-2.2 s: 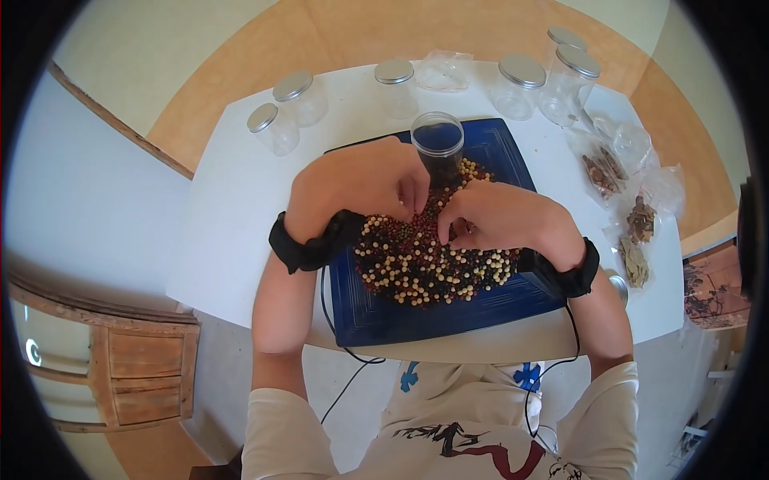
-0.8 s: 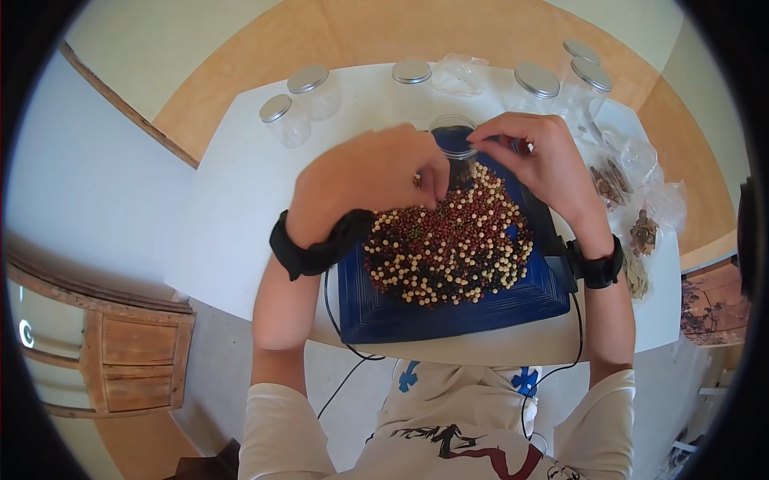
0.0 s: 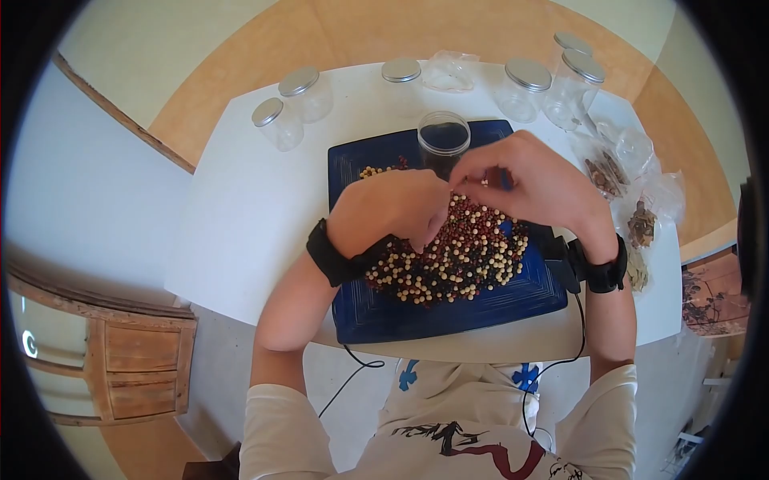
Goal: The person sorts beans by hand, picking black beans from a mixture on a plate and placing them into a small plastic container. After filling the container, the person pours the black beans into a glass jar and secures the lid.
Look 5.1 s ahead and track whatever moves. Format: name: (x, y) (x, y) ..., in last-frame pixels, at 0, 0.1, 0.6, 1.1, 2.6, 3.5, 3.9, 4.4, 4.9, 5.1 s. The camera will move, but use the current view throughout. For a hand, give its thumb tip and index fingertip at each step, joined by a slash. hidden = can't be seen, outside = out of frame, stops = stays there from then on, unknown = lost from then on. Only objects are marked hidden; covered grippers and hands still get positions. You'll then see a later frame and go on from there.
black bean: hidden hidden hidden hidden hidden hidden (424, 244) (446, 117) hidden hidden
black bean: hidden hidden hidden hidden hidden hidden hidden (449, 256) (443, 147) hidden
left hand: (412, 241)/(416, 235) (411, 235)/(412, 229) (451, 121)/(433, 109) (424, 227)/(425, 220) (415, 253)/(422, 244) (417, 250)/(424, 243) (412, 229)/(416, 224) (448, 125)/(432, 114) (430, 136)/(413, 131) (391, 210)/(396, 196)
right hand: (468, 186)/(459, 180) (470, 213)/(461, 208) (462, 246)/(455, 242) (461, 249)/(455, 243) (470, 189)/(465, 182) (463, 137)/(464, 116) (463, 246)/(455, 239) (456, 254)/(451, 247) (454, 157)/(458, 152) (454, 140)/(456, 126)

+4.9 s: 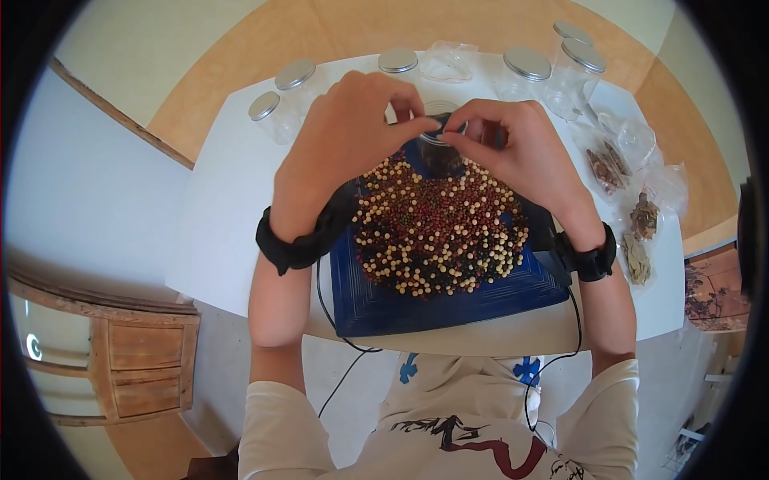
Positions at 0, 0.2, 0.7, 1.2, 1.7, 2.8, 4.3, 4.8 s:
black bean: hidden hidden (382, 219) (368, 198) (449, 97) hidden hidden hidden
black bean: hidden hidden hidden hidden hidden (368, 212) (441, 179) hidden
black bean: hidden hidden hidden hidden hidden hidden (486, 224) (454, 120)
left hand: (426, 125)/(409, 121) (388, 201)/(393, 187) (370, 225)/(377, 211) (358, 205)/(359, 195) (441, 106)/(440, 94) (357, 218)/(361, 209) (430, 184)/(432, 165) (447, 241)/(453, 231)
right hand: (450, 147)/(455, 142) (451, 129)/(452, 115) (442, 192)/(435, 183) (393, 225)/(392, 221) (416, 234)/(420, 225) (476, 184)/(470, 172) (496, 229)/(487, 217) (461, 125)/(453, 105)

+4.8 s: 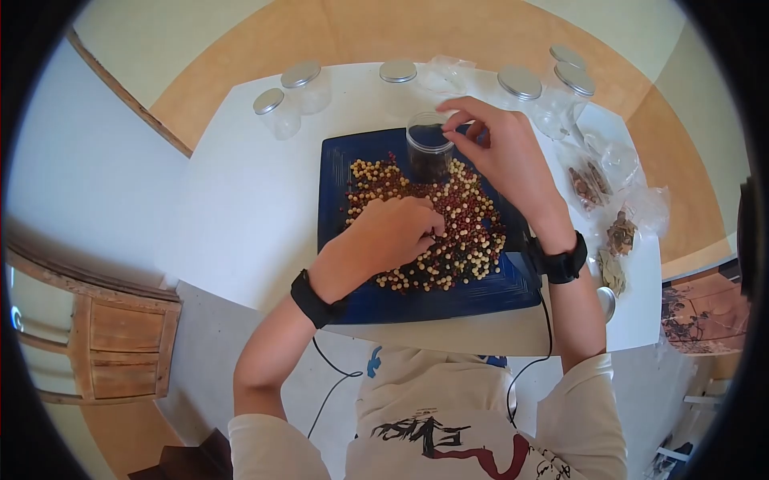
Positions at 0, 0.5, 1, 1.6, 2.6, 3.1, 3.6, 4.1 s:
black bean: hidden hidden hidden (446, 243) (440, 128) hidden hidden hidden
left hand: (428, 241)/(434, 233) (432, 242)/(433, 235) (417, 228)/(425, 218) (438, 120)/(416, 109) (412, 201)/(413, 187) (426, 243)/(440, 231) (416, 244)/(425, 237) (423, 220)/(427, 215)
right hand: (448, 135)/(443, 117) (461, 219)/(455, 213) (453, 240)/(445, 237) (453, 240)/(449, 237) (451, 132)/(455, 126) (489, 189)/(486, 183) (471, 240)/(456, 231) (468, 243)/(462, 237)

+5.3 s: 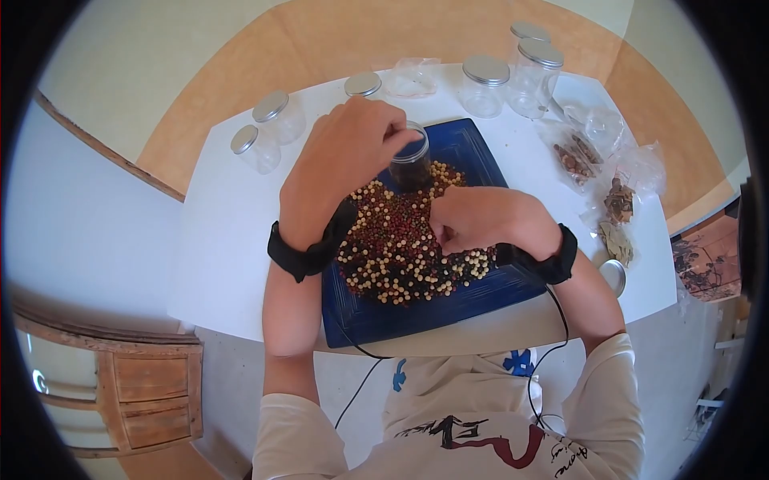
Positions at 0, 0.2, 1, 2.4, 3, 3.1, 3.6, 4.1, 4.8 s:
black bean: hidden (442, 233) (409, 136) hidden hidden hidden hidden hidden hidden
left hand: (412, 137)/(390, 140) (418, 197)/(406, 190) (429, 255)/(434, 249) (405, 120)/(395, 117) (406, 128)/(392, 127) (409, 160)/(394, 158) (403, 253)/(411, 242) (405, 252)/(411, 244) (420, 247)/(417, 241)
right hand: (447, 250)/(443, 243) (452, 234)/(447, 229) (420, 139)/(419, 130) (454, 232)/(451, 229) (454, 227)/(455, 222) (449, 208)/(443, 202) (423, 146)/(424, 141) (435, 131)/(435, 129) (498, 200)/(499, 199)

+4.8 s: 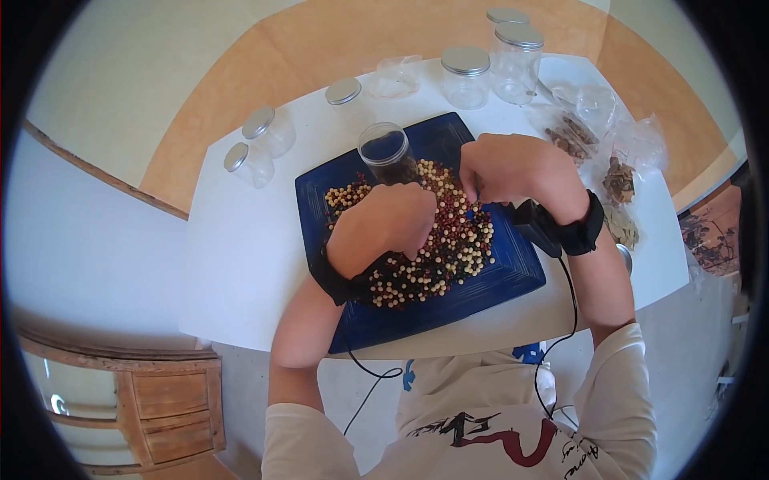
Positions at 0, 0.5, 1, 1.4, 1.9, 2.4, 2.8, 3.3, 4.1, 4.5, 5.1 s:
left hand: (410, 247)/(407, 242) (409, 249)/(412, 241) (402, 247)/(405, 242) (393, 236)/(404, 235) (401, 244)/(403, 240) (409, 247)/(406, 237) (409, 245)/(407, 239) (420, 249)/(418, 237) (422, 248)/(422, 243) (406, 234)/(412, 227) (375, 138)/(374, 118)
right hand: (485, 193)/(486, 192) (493, 200)/(492, 198) (495, 218)/(491, 207) (491, 211)/(489, 196) (423, 166)/(422, 162) (386, 153)/(404, 145) (386, 156)/(405, 148) (393, 152)/(411, 145) (491, 221)/(481, 212) (488, 217)/(482, 205) (490, 216)/(486, 202)

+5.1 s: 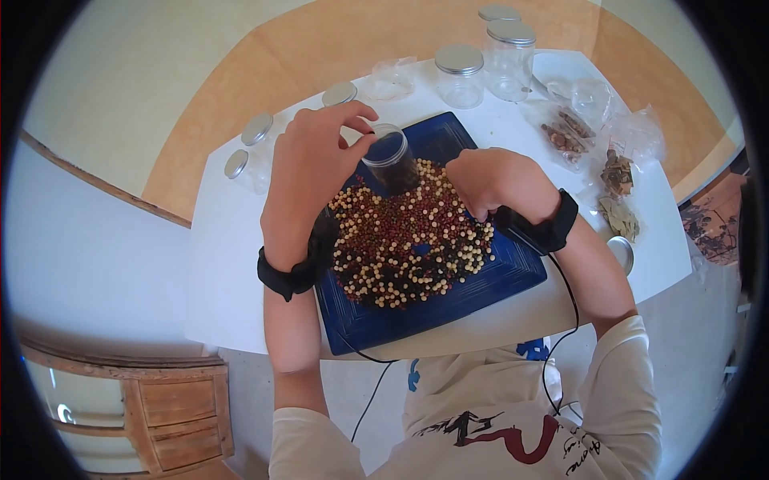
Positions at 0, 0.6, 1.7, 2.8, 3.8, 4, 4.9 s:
left hand: (371, 140)/(369, 121) (416, 224)/(420, 212) (438, 242)/(437, 234) (374, 139)/(364, 139) (412, 268)/(412, 257) (409, 255)/(403, 248) (379, 139)/(363, 137)
right hand: (488, 213)/(484, 200) (457, 183)/(450, 179) (402, 128)/(408, 126) (484, 217)/(476, 203) (393, 142)/(401, 139) (415, 168)/(420, 158) (444, 256)/(442, 253)

